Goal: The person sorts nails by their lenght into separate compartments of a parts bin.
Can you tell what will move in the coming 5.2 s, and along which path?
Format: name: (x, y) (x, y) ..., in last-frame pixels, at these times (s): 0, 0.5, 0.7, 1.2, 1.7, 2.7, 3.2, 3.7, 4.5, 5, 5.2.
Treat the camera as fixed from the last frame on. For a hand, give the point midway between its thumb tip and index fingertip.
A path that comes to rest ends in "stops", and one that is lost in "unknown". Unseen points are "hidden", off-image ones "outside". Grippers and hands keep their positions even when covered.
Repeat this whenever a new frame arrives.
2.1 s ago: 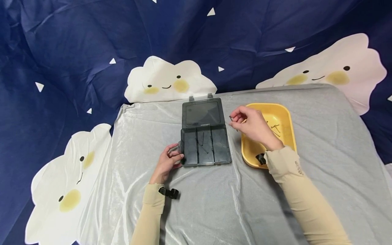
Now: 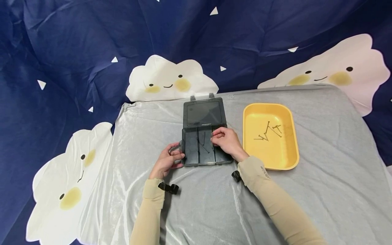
right hand: (216, 137) (216, 137) (218, 135) (223, 132) (236, 121) (268, 115) (272, 126) (270, 125) (261, 128) stops

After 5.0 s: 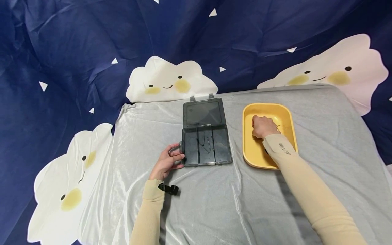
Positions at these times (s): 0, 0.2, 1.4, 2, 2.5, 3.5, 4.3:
long dark nail: hidden hidden hidden (257, 120) (256, 116) (254, 111) (241, 115)
right hand: (259, 128) (260, 129) (261, 128) (263, 124) (262, 119) (259, 114) (248, 118)

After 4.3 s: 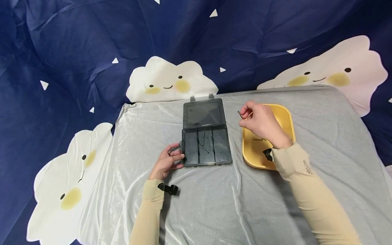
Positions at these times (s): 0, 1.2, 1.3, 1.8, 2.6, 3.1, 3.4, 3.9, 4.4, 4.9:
long dark nail: (241, 115) (213, 139) (211, 141) (206, 148) (205, 152) stops
right hand: (248, 119) (219, 141) (217, 143) (212, 150) (211, 150) (217, 145) (223, 140) (240, 127) (262, 119) (269, 127)

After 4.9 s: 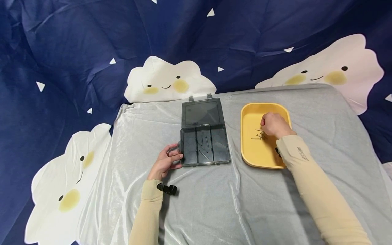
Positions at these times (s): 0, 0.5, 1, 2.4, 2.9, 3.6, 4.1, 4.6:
long dark nail: (261, 131) (261, 131) (261, 131) (261, 131) (263, 128) (264, 122) (263, 117) (261, 113)
right hand: (267, 126) (268, 130) (268, 131) (268, 134) (268, 132) (271, 125) (270, 121) (270, 117)

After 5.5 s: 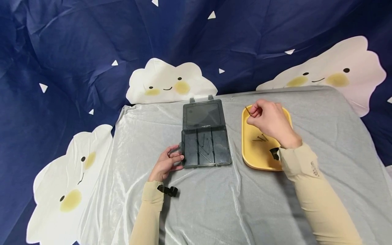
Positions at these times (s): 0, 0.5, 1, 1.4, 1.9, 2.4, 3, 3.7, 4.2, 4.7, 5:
long dark nail: (248, 112) (238, 114) (226, 123) (215, 136) (211, 150) (209, 155) (208, 158) stops
right hand: (256, 117) (242, 118) (229, 126) (219, 138) (215, 148) (213, 153) (220, 147) (240, 133) (256, 118) (267, 114) (267, 118)

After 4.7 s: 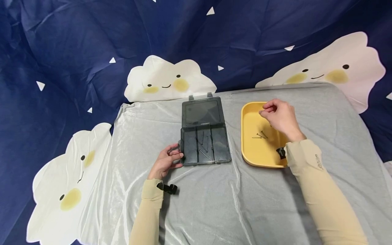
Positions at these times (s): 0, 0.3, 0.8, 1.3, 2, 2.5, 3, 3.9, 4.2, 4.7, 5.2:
short dark nail: (264, 134) (264, 134) (264, 134) (264, 134) (264, 135) (263, 134) (263, 134) (263, 132) (264, 129) (263, 126) (260, 121)
right hand: (266, 111) (266, 115) (268, 126) (268, 133) (268, 133) (268, 132) (267, 132) (268, 126) (267, 124) (266, 119) (261, 114)

